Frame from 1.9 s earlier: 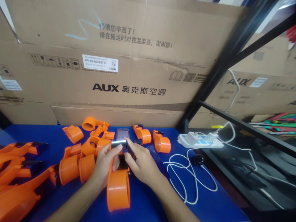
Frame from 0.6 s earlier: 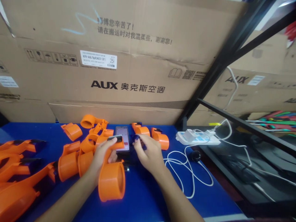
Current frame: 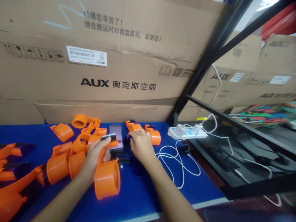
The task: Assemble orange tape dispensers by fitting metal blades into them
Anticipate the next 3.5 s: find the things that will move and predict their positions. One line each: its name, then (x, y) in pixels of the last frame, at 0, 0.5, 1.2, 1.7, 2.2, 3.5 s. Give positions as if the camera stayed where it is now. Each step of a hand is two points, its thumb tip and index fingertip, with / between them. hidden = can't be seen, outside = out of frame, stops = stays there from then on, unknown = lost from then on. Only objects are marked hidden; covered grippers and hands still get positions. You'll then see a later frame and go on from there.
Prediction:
orange tape dispenser: (107, 171) (107, 171) (101, 168) (101, 170) (110, 176) (103, 161)
black roller: (109, 138) (109, 138) (121, 136) (115, 153) (120, 158) hidden
metal blade: (108, 135) (108, 135) (105, 132) (107, 133) (119, 141) (110, 150)
left hand: (111, 137)/(109, 146) (111, 138)/(110, 146) (103, 131)/(108, 141) (105, 133)/(103, 150) (118, 142)/(117, 148) (94, 128)/(101, 148)
right hand: (132, 138)/(128, 136) (134, 137)/(128, 134) (124, 139)/(123, 136) (122, 155)/(122, 151) (120, 141)/(119, 143) (114, 179)/(107, 150)

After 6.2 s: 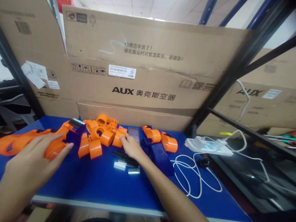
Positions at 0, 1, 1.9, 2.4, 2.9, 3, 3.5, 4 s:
orange tape dispenser: (120, 138) (110, 139) stops
orange tape dispenser: (58, 143) (139, 132) (142, 147) (131, 150) (133, 153) stops
dark blue plastic guard: (76, 134) (152, 127) (143, 135) (134, 138) (135, 142) stops
black roller: (75, 124) (151, 119) (144, 125) (133, 128) (135, 130) stops
metal blade: (78, 121) (151, 116) (144, 123) (133, 126) (135, 128) stops
left hand: (66, 145)/(62, 133) (127, 127)/(132, 123) (138, 129)/(141, 127) (132, 130)/(131, 133) (133, 132)/(134, 131) stops
right hand: (121, 135)/(122, 133) (148, 123)/(146, 119) (145, 132)/(140, 126) (139, 137)/(139, 139) (140, 140)/(142, 144) (140, 140)/(143, 145) (140, 138)/(141, 143) (141, 139)/(145, 146)

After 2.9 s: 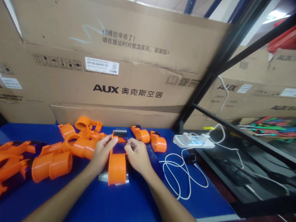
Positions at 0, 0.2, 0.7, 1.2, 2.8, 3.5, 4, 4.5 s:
orange tape dispenser: (117, 162) (117, 162) (118, 163) (119, 164) hidden (113, 167) (118, 169) (117, 170)
dark blue plastic guard: (120, 148) (120, 148) (120, 148) (120, 148) (174, 165) (169, 166) (165, 167) (165, 167)
black roller: (120, 134) (120, 134) (120, 134) (120, 134) hidden (119, 137) (119, 141) (119, 141)
metal blade: (120, 131) (120, 131) (120, 131) (120, 131) hidden (119, 133) (119, 138) (119, 138)
right hand: (127, 144)/(129, 149) (127, 145)/(129, 150) (126, 143)/(127, 149) (127, 143)/(132, 151) (173, 148)/(173, 153) (125, 145)/(124, 130) (125, 147)/(123, 131) (125, 148)/(123, 136)

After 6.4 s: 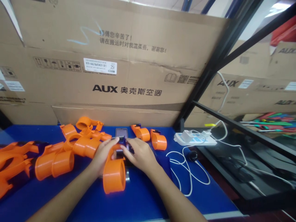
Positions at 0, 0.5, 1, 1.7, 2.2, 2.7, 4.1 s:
orange tape dispenser: (114, 170) (109, 174) (113, 171) (114, 171) (111, 168) (106, 167) (102, 164)
small blue plastic clip: (123, 141) (136, 141) (139, 141) hidden hidden hidden hidden
black roller: hidden (119, 143) (118, 142) (119, 143) (127, 139) (124, 159) hidden
metal blade: hidden (119, 139) (118, 138) (119, 139) (115, 136) (112, 133) (122, 176)
left hand: (119, 137)/(117, 145) (120, 141)/(117, 145) (120, 140)/(117, 144) (121, 142)/(119, 145) (115, 136)/(114, 144) (109, 133)/(110, 146) (102, 129)/(107, 137)
right hand: (124, 146)/(125, 140) (133, 141)/(130, 143) (139, 138)/(137, 136) (128, 145)/(125, 137) (131, 143)/(129, 138) (126, 162)/(125, 158) (127, 178)/(128, 183)

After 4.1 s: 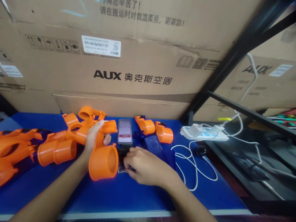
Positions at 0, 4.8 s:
left hand: (104, 119)/(109, 128) (77, 147)/(76, 129)
right hand: (129, 170)/(131, 175) (73, 211)/(102, 148)

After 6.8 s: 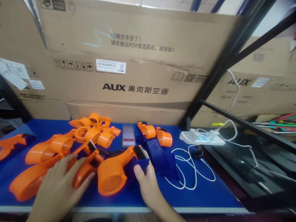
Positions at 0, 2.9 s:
orange tape dispenser: (117, 171) (139, 152)
orange tape dispenser: (85, 170) (75, 173)
left hand: (88, 174)/(86, 158) (70, 141)/(67, 140)
right hand: (136, 161)/(134, 146) (153, 128)/(141, 131)

